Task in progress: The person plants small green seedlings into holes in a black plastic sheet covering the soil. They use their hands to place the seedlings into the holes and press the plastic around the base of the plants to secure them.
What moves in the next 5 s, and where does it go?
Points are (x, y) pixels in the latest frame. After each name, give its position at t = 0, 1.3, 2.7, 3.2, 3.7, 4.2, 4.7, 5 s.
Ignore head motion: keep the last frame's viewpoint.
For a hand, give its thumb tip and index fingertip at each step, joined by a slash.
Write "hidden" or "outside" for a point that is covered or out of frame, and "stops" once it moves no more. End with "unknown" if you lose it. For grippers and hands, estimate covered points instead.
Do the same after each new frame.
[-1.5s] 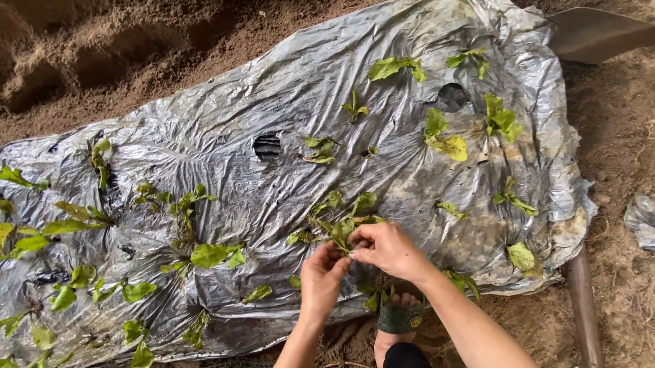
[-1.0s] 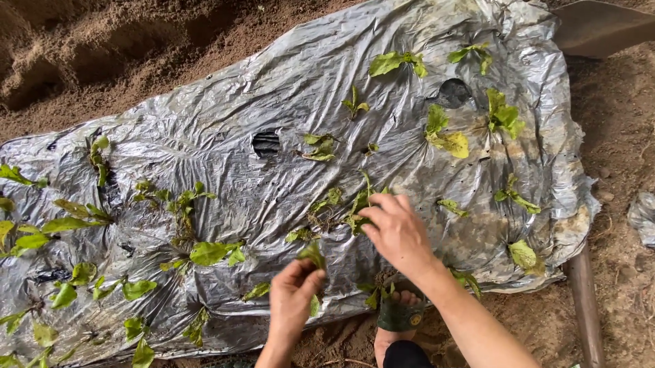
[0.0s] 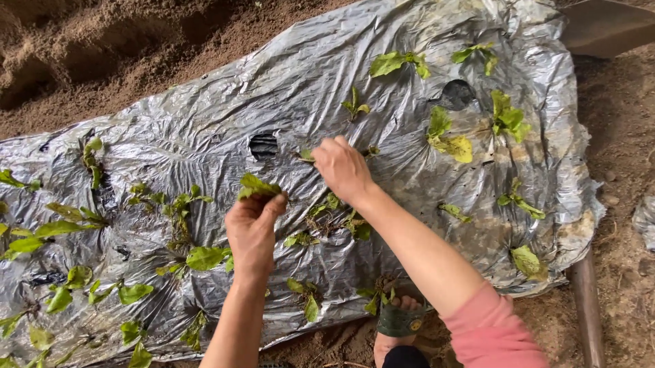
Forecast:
small green seedling: (259, 189) (353, 155) hidden hidden (351, 149) (313, 154) (303, 159) (304, 161)
left hand: (280, 196)/(279, 195) (339, 193)/(340, 189) (310, 154)/(306, 147) (309, 155)/(304, 147) (305, 158)/(305, 151) (308, 176)/(305, 143) stops
right hand: (318, 162)/(319, 167) (341, 158)/(347, 164) (329, 177)/(324, 174) (331, 179)/(326, 175) (349, 148)/(345, 143) (316, 154)/(309, 142) (313, 152)/(305, 157) (315, 150)/(310, 158)

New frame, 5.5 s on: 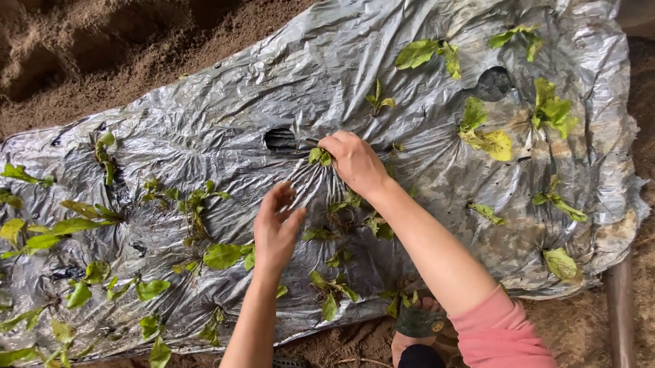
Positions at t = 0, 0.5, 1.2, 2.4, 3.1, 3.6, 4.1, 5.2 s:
seedling with olive-green leaves: hidden hidden hidden hidden (330, 161) (313, 51) (299, 75) hidden
left hand: (304, 211)/(287, 182) (331, 231)/(320, 207) (297, 167)/(299, 151) (306, 82)/(305, 70) (299, 81)/(304, 72) (292, 85)/(297, 63) (292, 83)/(297, 58) (324, 62)/(327, 36)
right hand: (331, 151)/(324, 151) (334, 153)/(335, 158) (357, 203)/(362, 203) (322, 143)/(317, 142) (324, 149)/(323, 140) (315, 67)/(320, 57) (322, 81)/(312, 71) (388, 99)/(395, 91)

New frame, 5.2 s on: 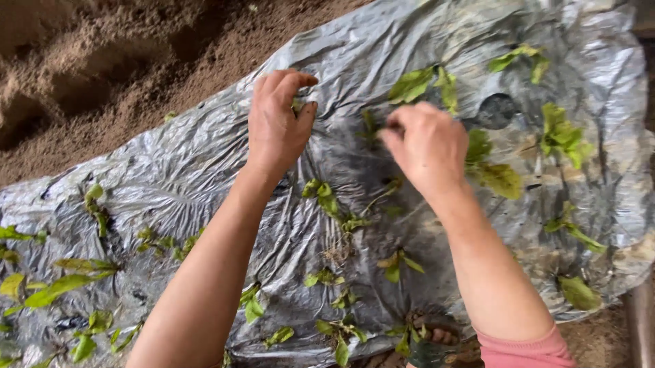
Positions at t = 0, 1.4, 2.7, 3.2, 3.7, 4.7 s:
small yellow-green seedling: (370, 128) hidden (379, 76) (374, 73) (369, 80) (356, 89)
left hand: (311, 106)/(312, 82) (349, 87)/(350, 78) (358, 145)/(363, 122) (284, 348)/(281, 324) (264, 366)/(259, 337) outside/(270, 342)
right hand: (384, 138)/(390, 129) (374, 133)/(379, 148) (371, 90)/(376, 81) (366, 91)/(371, 79) (371, 79)/(368, 85) (374, 82)/(366, 76)

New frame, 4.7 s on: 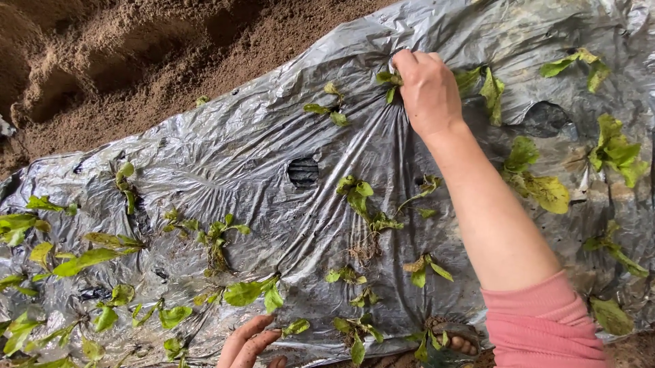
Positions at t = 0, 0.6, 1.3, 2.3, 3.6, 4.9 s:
seedling with two broad green leaves: (481, 87) (481, 87) (481, 87) (510, 29) (509, 50) (509, 50)
seedling with drooping green leaves: (576, 65) (576, 65) (576, 65) (576, 65) (556, 66) (572, 43)
left hand: (284, 358)/(282, 331) (283, 358)/(282, 329) (283, 347)/(283, 325) (289, 345)/(286, 320) (294, 334)/(294, 308) (304, 334)/(303, 306)
right hand: (409, 76)/(401, 69) (411, 68)/(411, 77) (413, 88)/(410, 96) (496, 51)/(504, 54) (594, 71)/(563, 45) (571, 53)/(573, 42)

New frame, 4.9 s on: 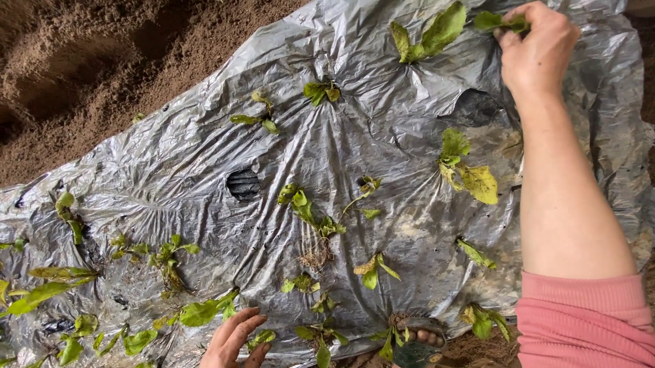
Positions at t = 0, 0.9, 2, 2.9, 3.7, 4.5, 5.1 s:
leafy seedling with bushy brown roots: (320, 232) (320, 232) (321, 232) (393, 266) (364, 271) (236, 272) (221, 269)
left hand: (270, 342)/(269, 314) (265, 351)/(264, 325) (323, 262)/(314, 251) outside unknown
right hand: (503, 32)/(503, 21) (511, 58)/outside (351, 256)/(347, 248) (380, 285)/(375, 280) (352, 296)/(345, 283) (264, 281)/(259, 265) (246, 284)/(246, 265)

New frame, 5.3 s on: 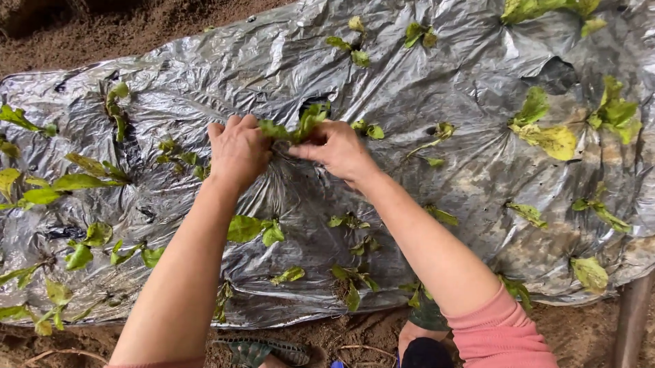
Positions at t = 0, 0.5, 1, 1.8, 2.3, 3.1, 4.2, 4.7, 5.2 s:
leafy seedling with bushy brown roots: (294, 129) (262, 142) (253, 163) (258, 149) stops
thin green sprout: hidden hidden hidden hidden hidden (210, 164) (341, 200) (309, 200) hidden
slender leafy green seedling: (220, 163) (220, 163) (220, 163) (220, 163) (220, 163) (220, 163) (225, 164) (243, 169) (333, 195)
left hand: (263, 153)/(263, 150) (248, 146)/(263, 133) (238, 142)/(248, 126) (156, 254)/(146, 235) (199, 326)/(190, 290) (214, 172)/(211, 169) (220, 191)/(210, 179) (233, 196)/(239, 188) (169, 161)/(151, 150)
right hand: (283, 154)/(296, 151) (270, 157)/(278, 154) (273, 152)/(278, 157) (300, 150)/(282, 133) (491, 140)/(490, 110) (226, 195)/(216, 172) (331, 216)/(337, 211) (295, 224)/(311, 202) (327, 213)/(342, 203)

